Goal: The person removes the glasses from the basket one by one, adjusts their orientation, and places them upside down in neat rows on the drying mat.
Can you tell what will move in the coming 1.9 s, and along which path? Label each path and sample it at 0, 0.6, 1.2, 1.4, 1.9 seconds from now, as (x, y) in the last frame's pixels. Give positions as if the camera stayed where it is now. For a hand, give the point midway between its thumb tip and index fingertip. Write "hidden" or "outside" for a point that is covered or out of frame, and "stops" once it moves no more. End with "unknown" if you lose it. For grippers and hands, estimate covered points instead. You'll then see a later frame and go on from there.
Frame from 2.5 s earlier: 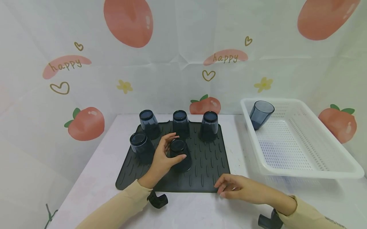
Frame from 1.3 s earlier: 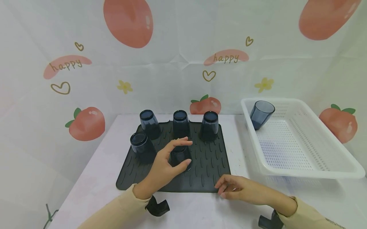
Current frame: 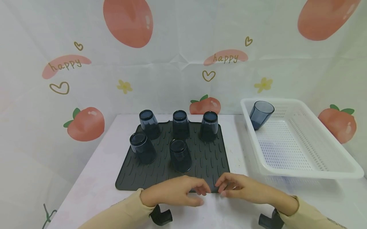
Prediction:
right hand: (219, 192) (228, 170) (248, 114) (256, 97) unknown

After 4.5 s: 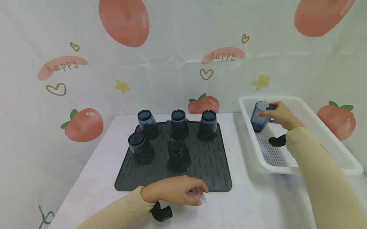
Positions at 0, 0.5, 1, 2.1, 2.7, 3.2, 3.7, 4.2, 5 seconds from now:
dark blue translucent glass: (261, 116) (263, 117) (271, 109) (267, 108) (250, 122) (241, 134) (237, 143) (234, 147) (228, 151)
left hand: (203, 201) (203, 201) (203, 202) (203, 202) (203, 202) (204, 197) (207, 171) (209, 164) (213, 161)
right hand: (264, 109) (264, 107) (276, 97) (276, 100) (257, 116) (246, 129) (242, 137) (239, 142) (233, 146)

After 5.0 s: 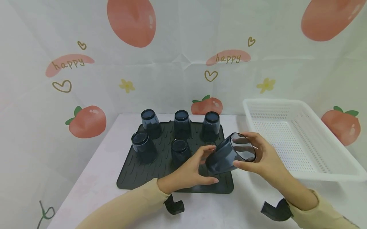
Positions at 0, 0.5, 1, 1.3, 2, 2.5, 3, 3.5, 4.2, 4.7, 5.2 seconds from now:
dark blue translucent glass: (230, 154) (227, 156) (225, 157) (225, 156) (225, 156) (222, 158) (218, 158) (215, 158) (212, 162) (208, 160) (208, 158)
left hand: (215, 164) (217, 164) (217, 164) (217, 163) (215, 163) (212, 165) (206, 163) (202, 160) (201, 160) (199, 158) (197, 157)
right hand: (235, 149) (233, 151) (231, 152) (232, 151) (231, 151) (232, 154) (231, 154) (231, 154) (242, 148) (240, 159) (234, 178)

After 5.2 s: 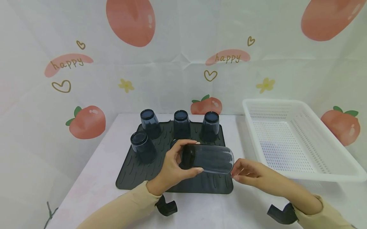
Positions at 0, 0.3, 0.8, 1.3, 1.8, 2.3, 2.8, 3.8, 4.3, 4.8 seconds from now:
dark blue translucent glass: (207, 158) (208, 159) (209, 159) (210, 158) (212, 157) (212, 156) (214, 154) (215, 157) stops
left hand: (196, 157) (197, 157) (200, 157) (203, 156) (204, 155) (208, 154) (212, 151) (217, 151) (218, 152) (220, 152)
right hand: (233, 178) (228, 189) (226, 196) stops

